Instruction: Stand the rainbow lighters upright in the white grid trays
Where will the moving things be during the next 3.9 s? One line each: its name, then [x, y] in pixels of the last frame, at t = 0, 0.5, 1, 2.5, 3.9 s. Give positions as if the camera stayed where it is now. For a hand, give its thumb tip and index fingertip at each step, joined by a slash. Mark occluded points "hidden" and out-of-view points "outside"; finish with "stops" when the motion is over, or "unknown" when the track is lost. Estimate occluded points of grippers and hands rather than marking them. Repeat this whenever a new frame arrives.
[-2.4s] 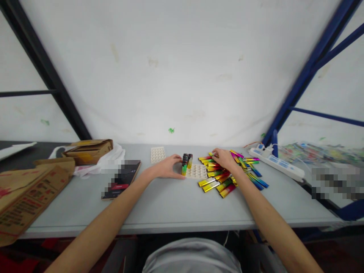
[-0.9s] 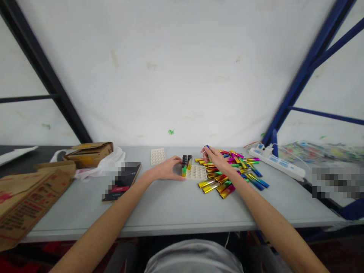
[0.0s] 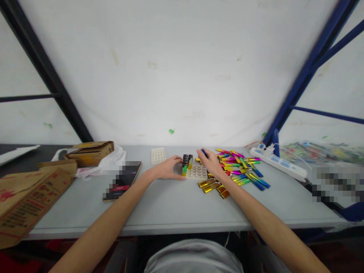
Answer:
blue and gold lighter: [205, 154] [194, 165] [189, 164] stops
red and gold lighter: hidden hidden hidden [214, 148] [205, 156]
right hand: [198, 151]/[200, 159] [192, 160]/[198, 167] [189, 167]/[196, 170] [213, 146]/[213, 148] [199, 153]/[204, 161]

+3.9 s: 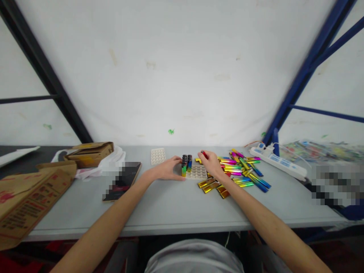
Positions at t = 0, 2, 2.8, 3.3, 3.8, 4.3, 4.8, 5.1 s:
red and gold lighter: [205, 155] [189, 169] stops
magenta and gold lighter: hidden hidden [210, 147] [208, 148] [206, 153] [203, 157] [205, 155] [202, 157]

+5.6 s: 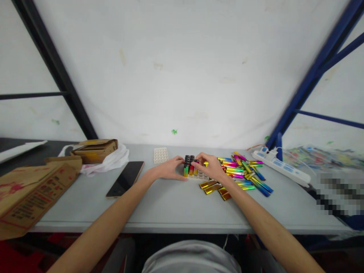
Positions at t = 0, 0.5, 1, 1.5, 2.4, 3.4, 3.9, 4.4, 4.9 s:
magenta and gold lighter: [196, 168] [192, 171] stops
red and gold lighter: hidden hidden hidden hidden [203, 160] [208, 155] [212, 153] [209, 156] [199, 162]
right hand: [192, 163]/[196, 163] [190, 168]/[195, 165] [189, 170]/[194, 166] [190, 171]/[194, 170] [203, 161]/[202, 161] [207, 148]/[206, 154] [205, 148]/[209, 158] [202, 153]/[208, 161] [196, 157]/[200, 164]

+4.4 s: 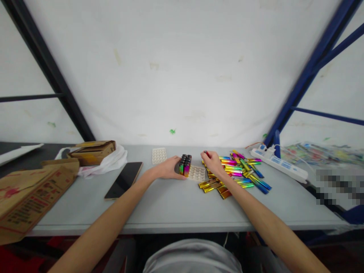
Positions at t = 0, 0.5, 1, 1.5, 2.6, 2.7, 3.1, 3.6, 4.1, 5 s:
red and gold lighter: [207, 155] [196, 161] [193, 162] stops
green and gold lighter: hidden hidden hidden [209, 161] [208, 151] [207, 152] [205, 156] [205, 156] [204, 154] [194, 164]
right hand: [201, 152]/[206, 160] [194, 156]/[198, 163] [192, 163]/[196, 166] [207, 161]/[206, 159] [205, 148]/[204, 154] unknown

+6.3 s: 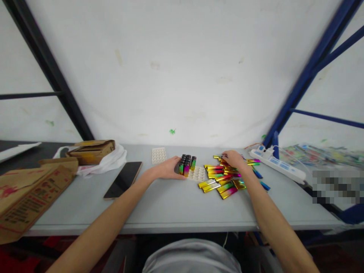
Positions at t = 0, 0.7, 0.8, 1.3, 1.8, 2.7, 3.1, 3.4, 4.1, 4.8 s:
blue and gold lighter: [224, 158] [208, 155] [210, 154] [209, 152] [206, 156] [200, 160] [194, 166] stops
right hand: [224, 157]/[222, 157] [207, 148]/[208, 153] [208, 146]/[209, 152] [202, 150]/[207, 157] [200, 153]/[205, 161] [196, 156]/[201, 162] [192, 163]/[202, 169] [192, 166]/[202, 171] [194, 163]/[202, 169] [221, 163]/[219, 161]

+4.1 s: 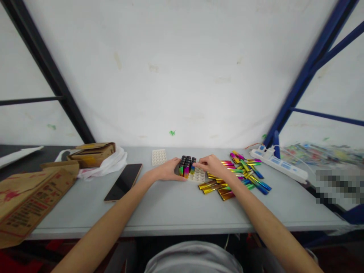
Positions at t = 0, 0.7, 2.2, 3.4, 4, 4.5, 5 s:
red and gold lighter: hidden [222, 159] [209, 155] hidden [196, 168] [192, 170] [193, 170]
right hand: [194, 164]/[202, 170] [221, 163]/[220, 162] [206, 147]/[208, 160] unknown

